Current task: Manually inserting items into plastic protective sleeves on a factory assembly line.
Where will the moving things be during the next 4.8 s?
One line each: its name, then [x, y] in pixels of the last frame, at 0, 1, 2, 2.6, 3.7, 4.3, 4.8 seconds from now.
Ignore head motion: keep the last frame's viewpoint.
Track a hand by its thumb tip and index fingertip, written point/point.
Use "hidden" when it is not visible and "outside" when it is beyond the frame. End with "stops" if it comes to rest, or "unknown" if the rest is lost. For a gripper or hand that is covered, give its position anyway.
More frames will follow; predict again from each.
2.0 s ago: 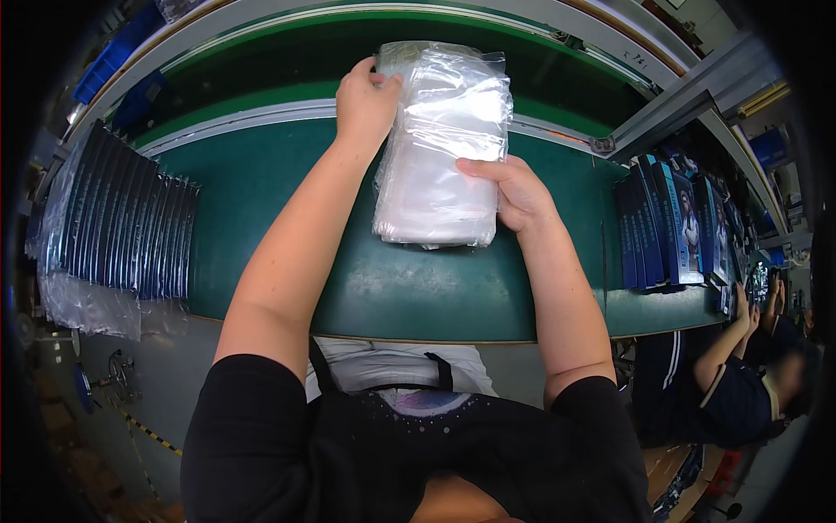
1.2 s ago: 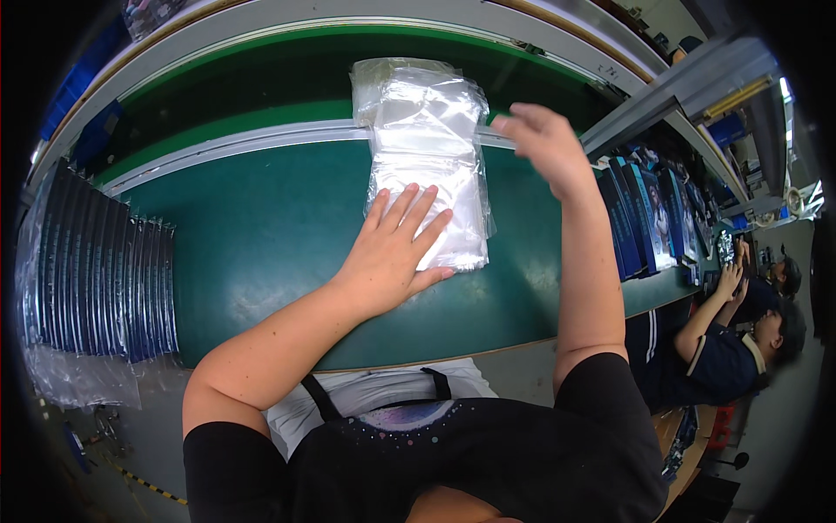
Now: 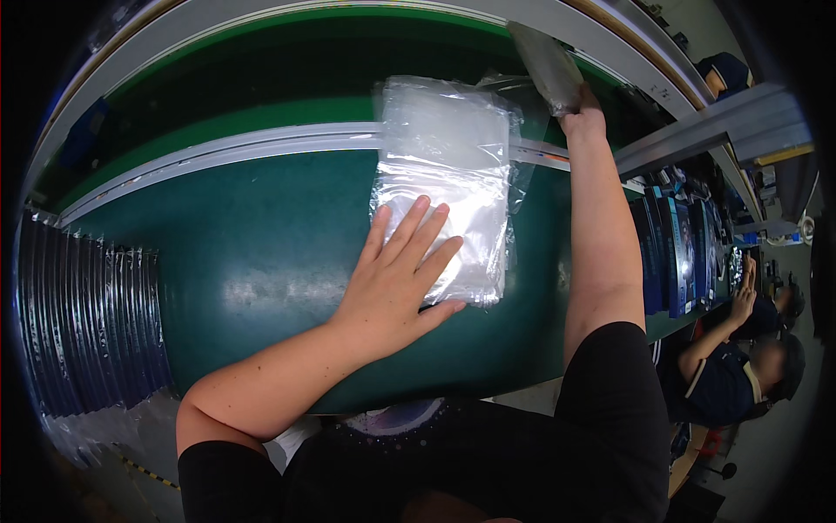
folded bundle of plastic sleeves: [549, 68] [599, 287] [575, 292] stops
clear plastic sleeve: [516, 124] [516, 124] [582, 157] [453, 164] hidden hidden hidden
left hand: [457, 304]/[457, 243] [445, 269]/[447, 232] [442, 266]/[453, 234] [356, 180]/[353, 138] [401, 148]/[376, 111] [400, 131]/[400, 114] [417, 233]/[421, 203]
right hand: [580, 78]/[566, 70] [617, 233]/[622, 224] [626, 110]/[619, 92] [446, 125]/[469, 101] [493, 123]/[509, 118] [474, 141]/[452, 109] [466, 131]/[459, 118]

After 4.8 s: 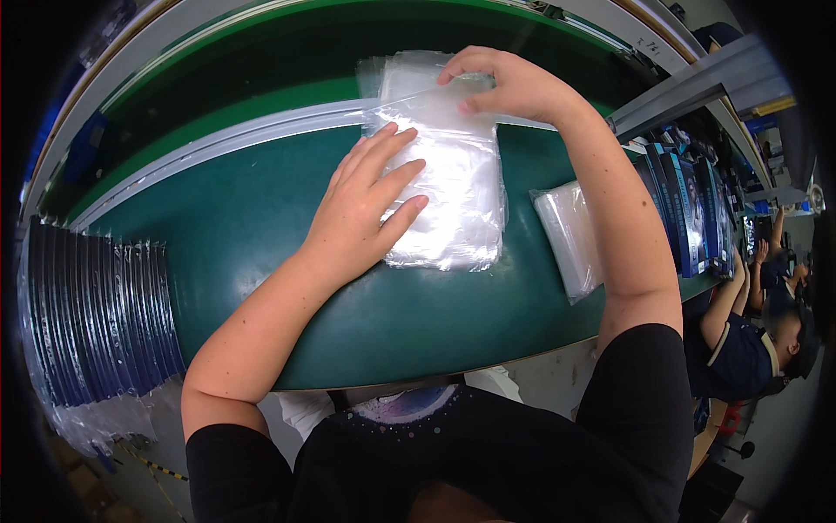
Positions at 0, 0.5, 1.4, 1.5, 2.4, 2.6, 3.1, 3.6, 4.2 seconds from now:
folded bundle of plastic sleeves: [572, 238] [572, 238] [572, 238] [572, 238] [593, 231] [630, 221] [565, 159] [570, 111] [419, 55]
left hand: [418, 199]/[419, 169] [425, 215]/[434, 193] [394, 112]/[379, 84] [386, 118]/[367, 85] [428, 100]/[421, 83] [438, 128]/[436, 100] [443, 205]/[451, 157] [470, 208]/[464, 153] [464, 200]/[461, 145]
right hand: [461, 99]/[453, 88] [439, 60]/[449, 57] [480, 100]/[491, 84] [502, 109]/[521, 82] [597, 267]/[612, 201] [646, 248]/[648, 187] [557, 173]/[586, 120] [591, 137]/[595, 117] [465, 78]/[468, 42]

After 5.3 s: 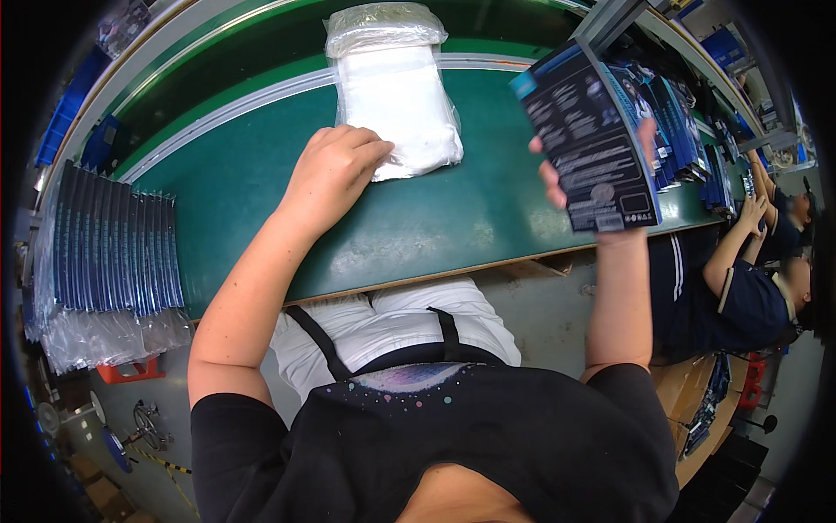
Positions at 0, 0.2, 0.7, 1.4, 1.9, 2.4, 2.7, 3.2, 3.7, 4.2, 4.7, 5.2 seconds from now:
clear plastic sleeve: hidden hidden [399, 106] [399, 123] [384, 182] [324, 202] [495, 262] [245, 177] [197, 217] [198, 239] stops
blue battery box: [588, 141] [524, 190] [428, 228] [416, 239] [413, 267] [349, 242] [483, 239] [243, 169] [197, 210] [197, 229] stops
blue battery box: hidden hidden hidden hidden hidden hidden hidden hidden [684, 125] [660, 113] [647, 102] [576, 169]
stack of blue battery boxes: [679, 131] [679, 131] [679, 131] [679, 131] [679, 131] [679, 131] [679, 131] [679, 131] [678, 142] [656, 136] [649, 143] [649, 143]
left hand: [375, 162]/[386, 146] [380, 151]/[390, 132] [357, 145]/[362, 136] [340, 178]/[348, 160] [348, 235]/[342, 209] [319, 212]/[338, 194] [399, 323]/[452, 304] [238, 245]/[223, 210] [214, 245]/[192, 222] [356, 163]/[370, 141] [358, 159]/[383, 143] [367, 142]/[374, 133]
right hand: [643, 116]/[554, 103] [540, 171]/[484, 165] [445, 186]/[410, 158] [430, 209]/[432, 164] [437, 248]/[449, 239] [406, 330]/[411, 202] [524, 262]/[534, 251] [623, 158]/[659, 132] [720, 170]/[692, 157] [678, 156]/[667, 145] [627, 101]/[658, 88] [590, 139]/[518, 139]

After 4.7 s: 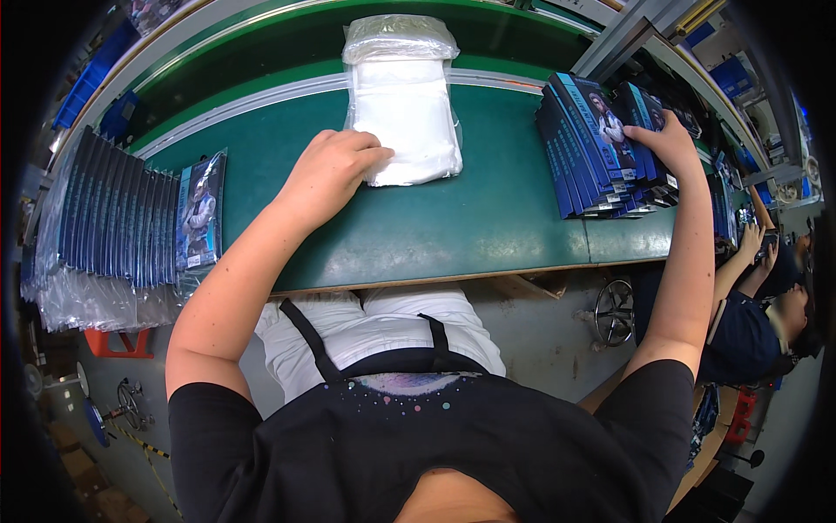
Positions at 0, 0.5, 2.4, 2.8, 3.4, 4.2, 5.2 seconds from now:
blue battery box: [648, 128] [567, 187] [403, 243] [355, 239] [486, 251] [305, 142] [197, 205]
clear plastic sleeve: hidden hidden [374, 156] [332, 201] [498, 245] [303, 184] [197, 213]
blue battery box: hidden [648, 146] [648, 146] [648, 146] [648, 146] [648, 146] [664, 117]
left hand: [361, 164]/[386, 150] [371, 148]/[378, 140] [334, 219]/[343, 190] [322, 186]/[346, 176] [344, 244]/[398, 231] [268, 160]/[296, 141] [209, 233]/[190, 204]
right hand: [627, 125]/[660, 115] [582, 158]/[513, 155] [434, 228]/[437, 222] [398, 278]/[401, 226] [544, 203]/[557, 164] [354, 282]/[352, 285] [617, 112]/[621, 111]

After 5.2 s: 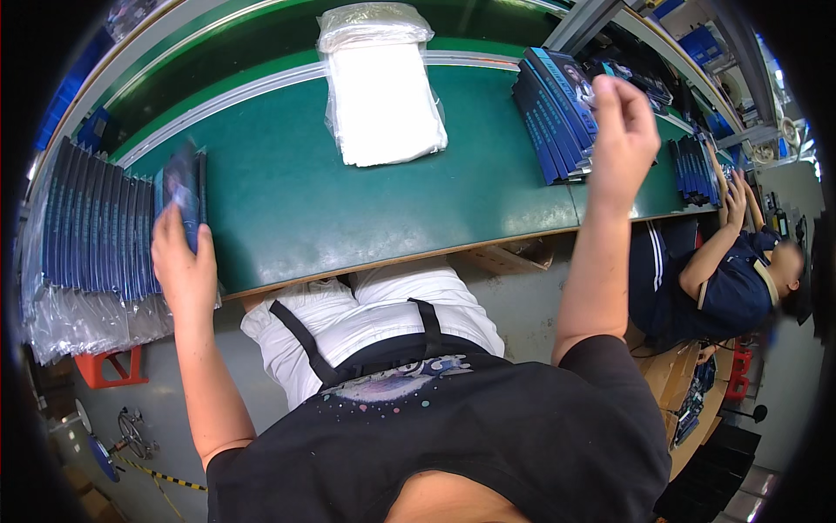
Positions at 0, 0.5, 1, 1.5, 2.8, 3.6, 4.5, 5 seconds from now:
blue battery box: [639, 82] [647, 72] [497, 196] [430, 216] [417, 188] [524, 219] [179, 201] [180, 210]
clear plastic sleeve: hidden hidden hidden [383, 101] [395, 112] [543, 209] [181, 213] [181, 223]
left hand: [196, 232]/[175, 203] [341, 166]/[353, 139] [357, 142]/[367, 124] [352, 140]/[357, 139] [358, 169]/[351, 132] [404, 237]/[442, 230] [185, 261]/[172, 227] [183, 225]/[153, 202]
right hand: [599, 79]/[602, 79] [625, 87]/[660, 88] [518, 166]/[476, 154] [442, 180]/[410, 147] [446, 168]/[448, 166] [558, 192]/[571, 180] [452, 393]/[460, 400] [515, 352]/[552, 349]

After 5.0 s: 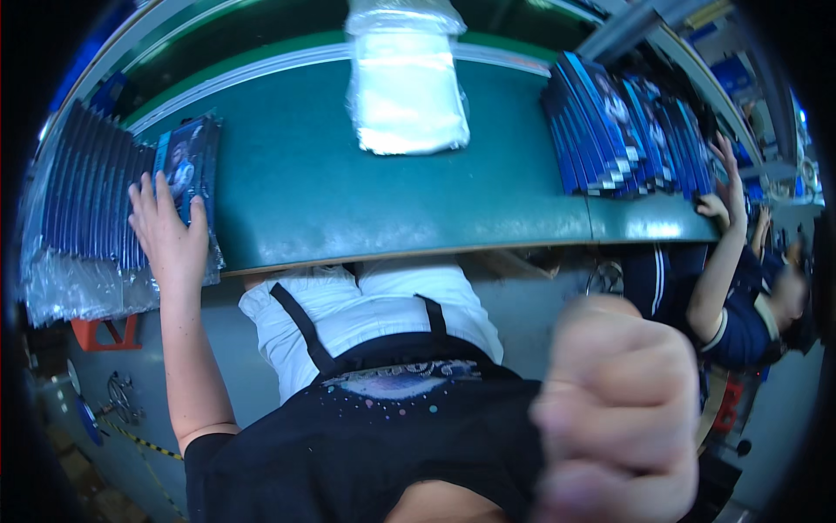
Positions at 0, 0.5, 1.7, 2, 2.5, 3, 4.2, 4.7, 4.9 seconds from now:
blue battery box: [610, 107] [597, 103] [450, 187] [431, 189] [393, 208] [545, 194] [174, 181] stops
clear plastic sleeve: hidden hidden [410, 86] [415, 86] [353, 121] [546, 218] [174, 196] stops
blue battery box: hidden hidden [605, 117] [605, 117] [605, 117] [605, 117] [590, 143] [431, 238] [442, 227]
left hand: [188, 192]/[160, 166] [376, 130]/[394, 113] [370, 115]/[378, 107] [363, 120]/[387, 96] [366, 142]/[377, 139] [419, 193]/[450, 196] [379, 138]/[398, 121] [382, 145]/[395, 127] [371, 145]/[378, 135]
right hand: [530, 382]/[574, 390] [581, 106]/[606, 84] [461, 153]/[450, 117] [443, 158]/[458, 119] [412, 209]/[429, 188] [577, 193]/[593, 185] [606, 128]/[612, 97] [450, 194]/[420, 160] [456, 188]/[433, 150]

